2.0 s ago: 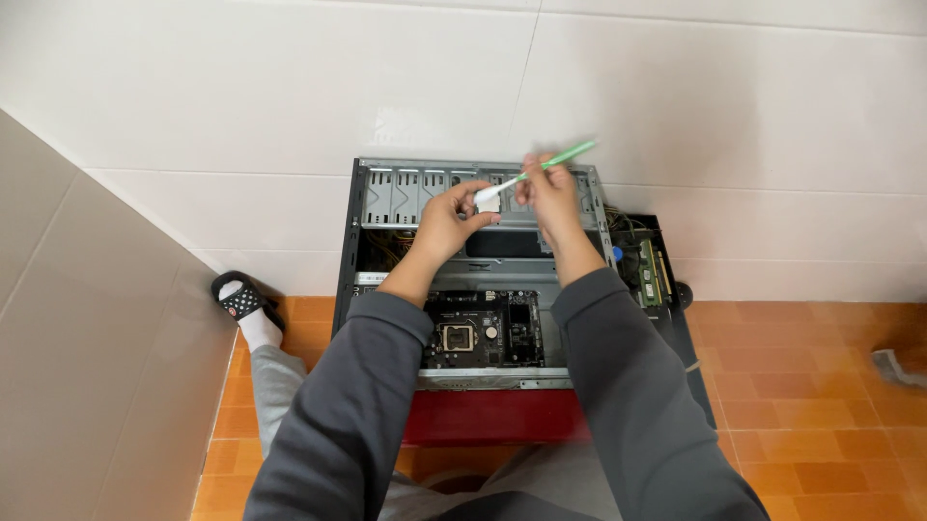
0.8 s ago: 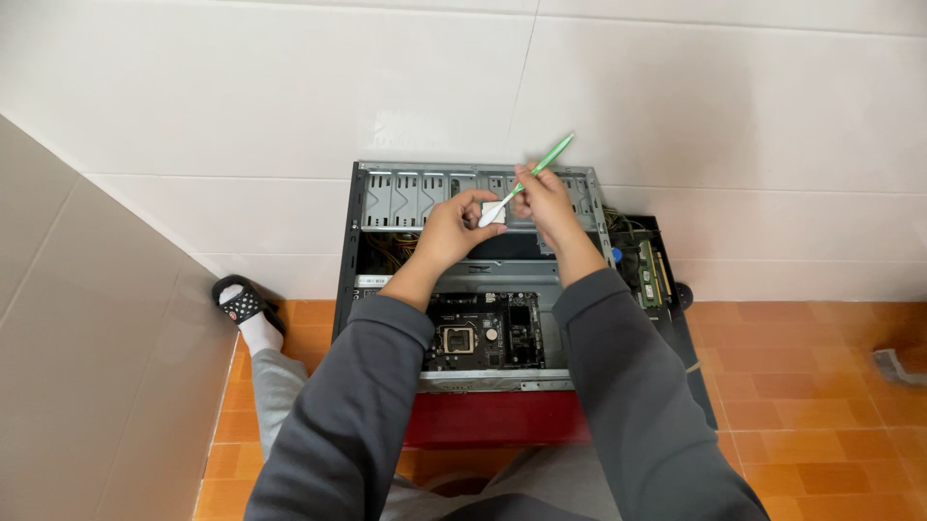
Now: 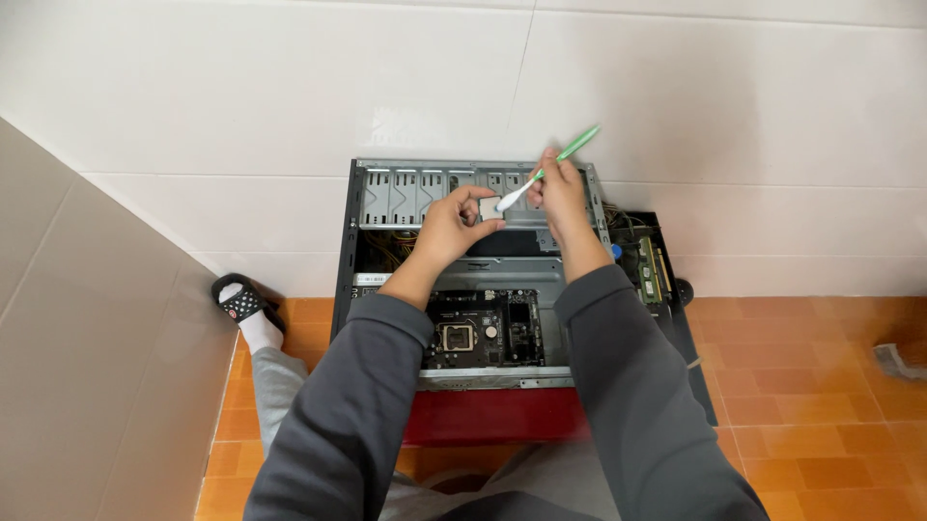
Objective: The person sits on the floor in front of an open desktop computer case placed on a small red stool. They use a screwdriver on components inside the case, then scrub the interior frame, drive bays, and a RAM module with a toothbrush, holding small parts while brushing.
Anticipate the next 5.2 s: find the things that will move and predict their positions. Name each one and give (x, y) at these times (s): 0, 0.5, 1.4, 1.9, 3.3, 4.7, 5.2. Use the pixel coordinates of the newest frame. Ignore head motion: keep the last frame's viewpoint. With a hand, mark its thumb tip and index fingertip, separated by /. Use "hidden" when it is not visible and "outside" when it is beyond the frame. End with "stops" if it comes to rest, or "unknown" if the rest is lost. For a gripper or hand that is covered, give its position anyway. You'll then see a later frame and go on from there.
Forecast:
right hand: (551, 149)/(539, 168) (547, 149)/(531, 168) (556, 147)/(538, 161) (578, 145)/(555, 156) (583, 145)/(558, 156) (552, 144)/(542, 160) (529, 158)/(535, 173)

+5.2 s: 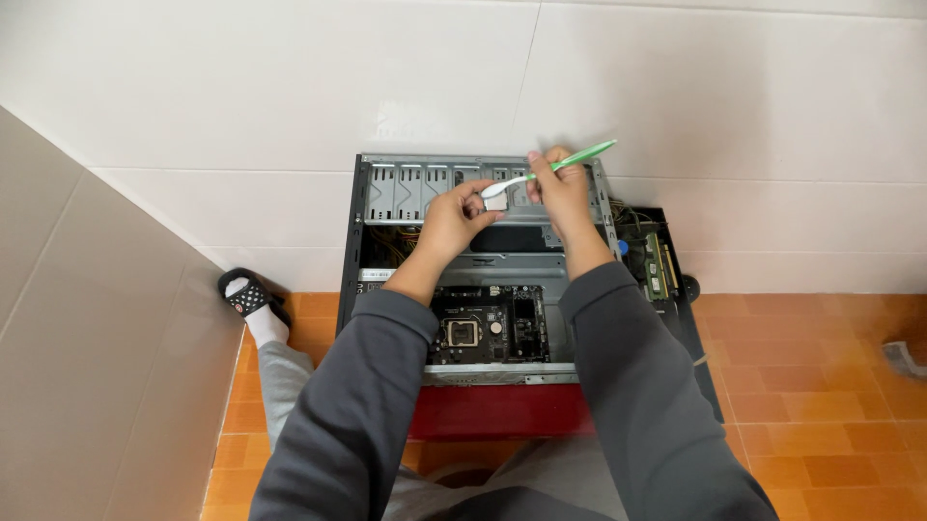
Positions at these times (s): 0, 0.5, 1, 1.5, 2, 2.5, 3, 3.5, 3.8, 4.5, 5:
green and white toothbrush: (549, 168) (546, 172) (543, 169) (539, 171) (538, 169) (550, 160) (540, 166) (571, 158) (566, 161) (533, 175) (541, 190)
square silver CPU chip: (495, 201) (496, 202) (495, 202) (495, 201) (492, 195) (491, 193) (493, 194) (484, 178) (485, 171) (494, 179) (498, 188)
left hand: (498, 218)/(491, 187) (500, 219)/(494, 188) (499, 217)/(493, 188) (498, 217)/(494, 186) (497, 212)/(489, 183) (496, 210)/(486, 181) (497, 212)/(491, 182) (490, 195)/(481, 167) (491, 188)/(481, 156) (493, 196)/(484, 163) (494, 192)/(499, 191)
right hand: (535, 152)/(542, 168) (530, 155)/(536, 173) (534, 149)/(530, 170) (533, 150)/(524, 180) (536, 151)/(524, 176) (550, 143)/(536, 162) (534, 148)/(525, 172) (571, 137)/(560, 161) (557, 144)/(557, 160) (500, 184)/(510, 182) (502, 195)/(520, 192)

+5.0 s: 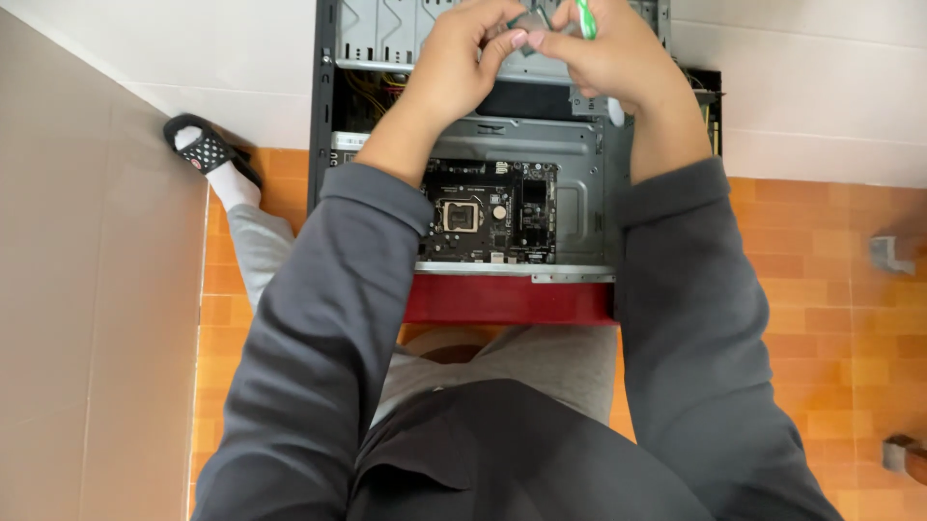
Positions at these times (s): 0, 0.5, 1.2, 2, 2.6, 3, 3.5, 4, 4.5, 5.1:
green and white toothbrush: (592, 35) (549, 138) (541, 141) (543, 145) (546, 150) (547, 148) (550, 145) (549, 144) (548, 146) (545, 128)
square silver CPU chip: (530, 26) (518, 156) (520, 158) (523, 164) (529, 168) (530, 166) (531, 161) (533, 161) (530, 163) (517, 142)
metal CPU socket retention frame: (459, 217) (459, 217) (459, 217) (459, 217) (459, 217) (459, 217) (459, 217) (459, 217) (456, 198) hidden
left hand: (524, 33)/(532, 31) (452, 146)/(471, 151) (484, 152)/(479, 161) (477, 182)/(493, 146) (474, 177)/(495, 151) (482, 171)/(499, 153) (469, 186)/(482, 160) (473, 190)/(463, 188) (468, 196)/(454, 177) (479, 129)/(499, 119)
right hand: (534, 38)/(562, 35) (517, 164)/(539, 160) (522, 160)/(545, 168) (523, 162)/(545, 166) (528, 166)/(553, 171) (528, 162)/(549, 169) (531, 155)/(552, 167) (530, 157)/(552, 168) (525, 158)/(552, 169) (524, 138)/(538, 150)

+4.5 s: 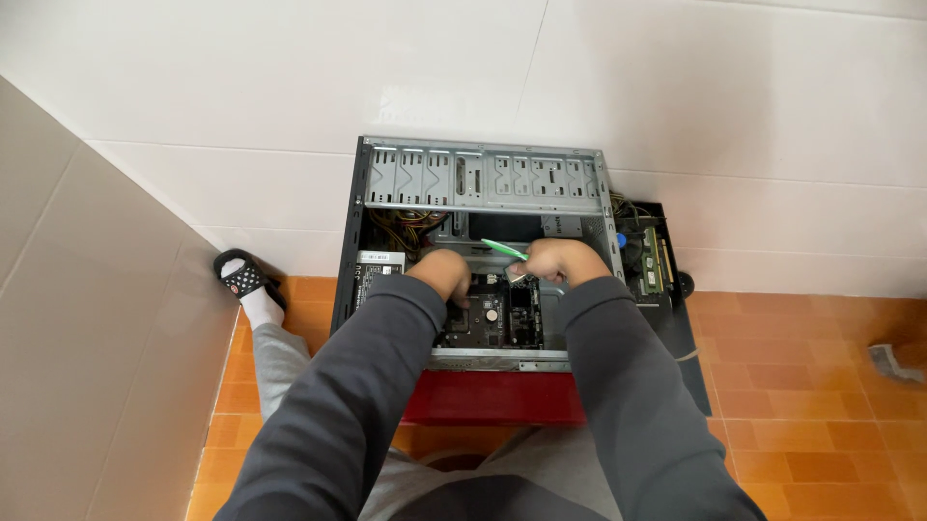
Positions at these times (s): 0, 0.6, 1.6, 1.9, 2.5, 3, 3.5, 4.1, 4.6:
square silver CPU chip: (516, 272) (503, 256) (484, 285) (460, 312) (460, 321) (460, 323) (460, 325) hidden hidden
left hand: (467, 303)/(456, 289) (474, 248)/(489, 240) (487, 288)/(486, 278) (463, 315)/(464, 289) (467, 306)/(460, 311) (466, 306)/(464, 301) (470, 304)/(473, 298) (480, 294)/(480, 299) (481, 299)/(478, 301)
right hand: (511, 268)/(534, 276) (508, 253)/(521, 262) (503, 256)/(510, 268) (502, 259)/(524, 260) stops

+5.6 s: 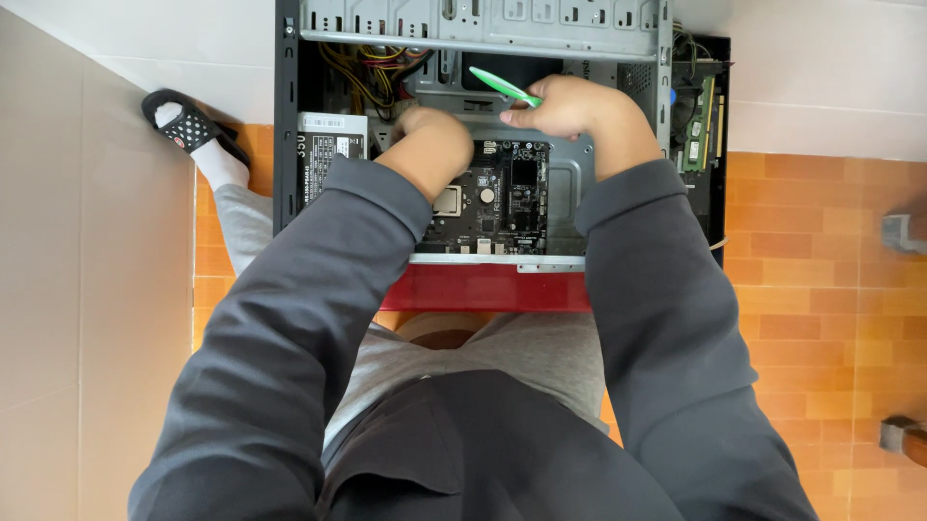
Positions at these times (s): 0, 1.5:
left hand: (452, 170)/(444, 154) (480, 182)/(470, 118)

